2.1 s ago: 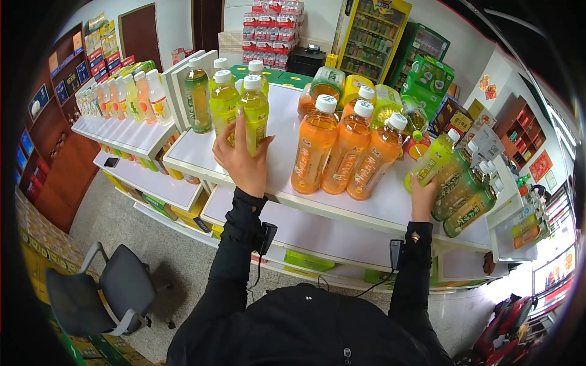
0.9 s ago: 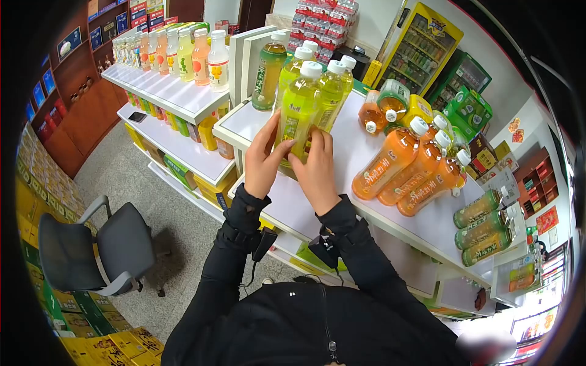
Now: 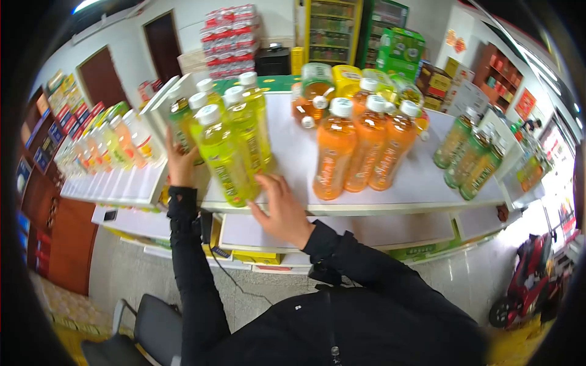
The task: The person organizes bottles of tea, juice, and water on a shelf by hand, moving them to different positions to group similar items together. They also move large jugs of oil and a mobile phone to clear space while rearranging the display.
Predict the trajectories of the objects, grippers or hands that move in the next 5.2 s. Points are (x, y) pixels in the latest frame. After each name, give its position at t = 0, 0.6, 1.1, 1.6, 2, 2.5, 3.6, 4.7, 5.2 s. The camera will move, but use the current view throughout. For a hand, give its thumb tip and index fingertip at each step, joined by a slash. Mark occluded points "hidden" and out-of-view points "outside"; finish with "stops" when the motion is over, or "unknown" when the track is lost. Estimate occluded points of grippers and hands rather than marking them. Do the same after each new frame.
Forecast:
green-label jasmine tea bottle: (183, 124) (220, 257) (431, 177) (446, 149) (449, 148) stops
green-label jasmine tea bottle: (482, 173) (482, 173) (482, 173) (483, 167) (482, 160) stops
orange drink bottle: (334, 152) (334, 152) (334, 152) (334, 152) (334, 152) (334, 152) (317, 140) (363, 152) (363, 149)
orange drink bottle: (393, 148) (393, 148) (393, 148) (393, 148) (393, 148) (393, 148) (385, 138) (371, 111) (365, 102)
left hand: (199, 146)/(170, 127) (256, 254)/(216, 234) (436, 211)/(426, 176) (449, 173)/(441, 144) (455, 170)/(446, 140) (462, 169)/(454, 140) (333, 168)/(298, 129) (368, 186)/(331, 125) (368, 182)/(332, 125)
right hand: (252, 204)/(261, 175) (269, 278)/(273, 218) (454, 212)/(479, 180) (473, 184)/(484, 156) (471, 182)/(475, 148) (471, 178)/(467, 145) (375, 164)/(388, 138) (375, 128)/(363, 125) (376, 130)/(366, 120)

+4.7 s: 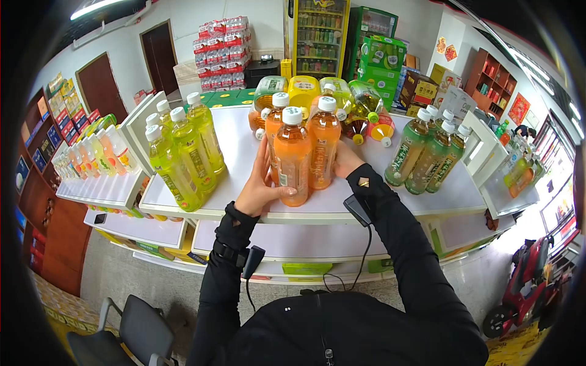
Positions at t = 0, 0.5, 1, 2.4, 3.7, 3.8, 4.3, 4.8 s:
yellow-green tea bottle: (172, 172) (172, 172) (172, 172) (172, 172) (174, 159) (173, 159) (178, 163) (178, 163)
orange drink bottle: (293, 160) (295, 158) (302, 148) stops
orange drink bottle: (317, 119) (308, 110) (314, 110) hidden (327, 109) (327, 109) hidden hidden
left hand: (296, 194)/(266, 136) (298, 190)/(268, 136) (300, 176)/(273, 130) (185, 200)/(147, 179) (186, 193)/(165, 154) (186, 193)/(165, 154) (260, 232)/(258, 213) (412, 183)/(392, 137)
right hand: (321, 136)/(311, 134) (320, 138)/(311, 129) (336, 128)/(321, 130) (268, 216)/(267, 196) (196, 186)/(223, 138) (199, 187)/(224, 142) (413, 195)/(430, 182) (436, 176)/(456, 157)

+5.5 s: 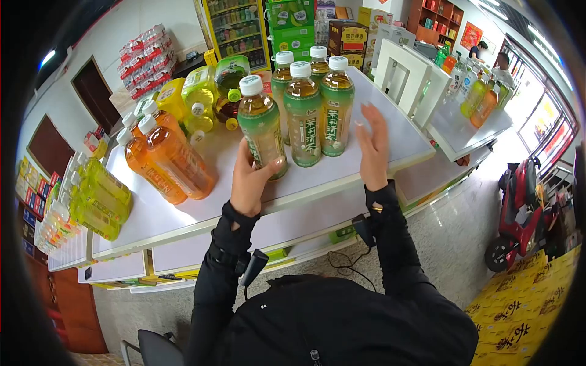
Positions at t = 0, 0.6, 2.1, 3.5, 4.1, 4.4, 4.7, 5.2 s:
green-label jasmine tea bottle: (263, 130) (333, 147) (338, 129) (331, 128) (328, 135) stops
left hand: (282, 162)/(261, 131) (314, 184)/(300, 139) (305, 146)/(285, 116) (298, 164)/(272, 121) (230, 213)/(219, 198) unknown
right hand: (357, 126)/(371, 106) (310, 177)/(326, 148) (323, 161)/(343, 142) (315, 168)/(342, 146) (267, 242)/(259, 238) (213, 289)/(205, 290) (156, 338)/(151, 341) (134, 364)/outside

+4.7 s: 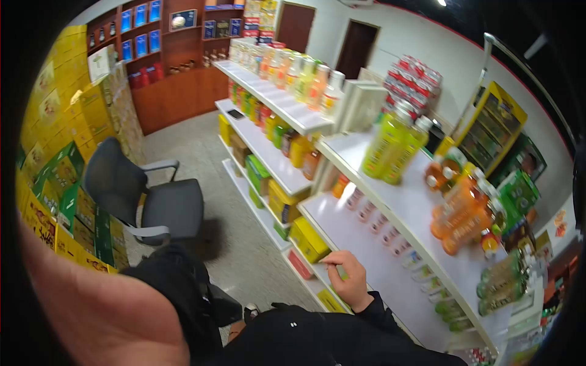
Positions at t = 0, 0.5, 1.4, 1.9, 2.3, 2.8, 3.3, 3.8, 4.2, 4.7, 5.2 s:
cloudy white juice bottle: (331, 95) (331, 95) (331, 95) (334, 96) (314, 90) (312, 89) (312, 89) (315, 91) (333, 95) (338, 90) (338, 90)
right hand: (330, 264)/(327, 260) (230, 219)/(223, 215) (305, 104)/(320, 92) (318, 107)/(337, 108) (297, 102)/(314, 102) (300, 100)/(318, 99) (298, 101)/(318, 97) (299, 101)/(318, 102) (317, 106)/(334, 105) (319, 103)/(335, 98) (303, 95)/(319, 95)

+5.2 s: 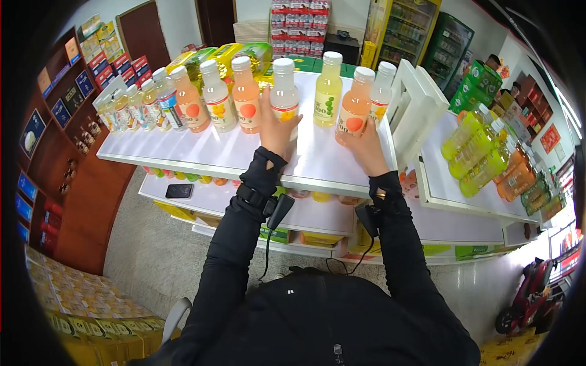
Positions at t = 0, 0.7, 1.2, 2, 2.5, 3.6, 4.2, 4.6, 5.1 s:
cloudy white juice bottle: (380, 95) (380, 95) (380, 95) (380, 95) (380, 95) (378, 98) (327, 101) (320, 100) (317, 96)
pink juice bottle: (354, 108) (353, 117) (336, 119) (294, 118) stops
cloudy white juice bottle: (285, 99) (298, 89) (299, 69) stops
pink juice bottle: (246, 97) (246, 97) (248, 97) (264, 115) stops
cloudy white juice bottle: (218, 98) (218, 98) (218, 98) (218, 98) (218, 98) (215, 86) (245, 81) (255, 78) (254, 73)
pink juice bottle: (190, 101) (190, 101) (190, 101) (191, 100) (206, 119) (234, 121) stops
left hand: (301, 118)/(270, 85) (303, 109)/(276, 80) (266, 109)/(235, 82) (189, 76)/(168, 68) (206, 101)/(185, 76) (225, 117)/(219, 94) (236, 108)/(243, 103) (241, 111)/(246, 97) (242, 145)/(229, 107)
right hand: (340, 133)/(354, 117) (337, 146)/(354, 128) (326, 153)/(337, 129) (287, 152)/(301, 127) (287, 152)/(300, 126) (363, 114)/(376, 104) (321, 133)/(337, 116) (322, 139)/(332, 120) (297, 157)/(309, 132)

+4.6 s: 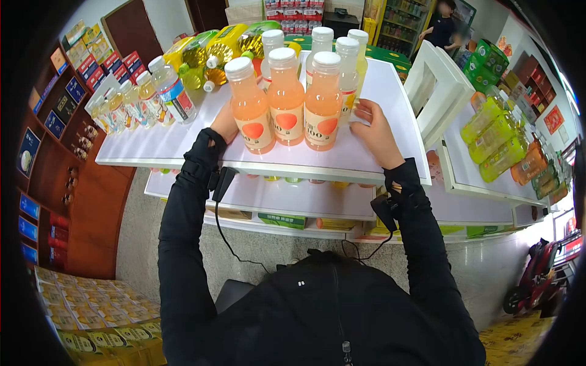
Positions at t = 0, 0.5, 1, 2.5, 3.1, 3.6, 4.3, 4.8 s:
gray office chair: hidden hidden hidden (235, 365) outside (209, 356) (206, 357) outside
left hand: (257, 97)/(260, 81) (264, 137)/(243, 94) (261, 135)/(247, 105) (303, 304)/(297, 292) (258, 291)/(249, 274) (202, 307)/(200, 310) (216, 320)/(206, 320) outside
right hand: (349, 125)/(357, 104) (326, 147)/(336, 118) (325, 153)/(343, 130) (343, 202)/(348, 165) (337, 204)/(335, 188) (208, 285)/(201, 281) (221, 268)/(213, 261) (206, 264)/(199, 257)

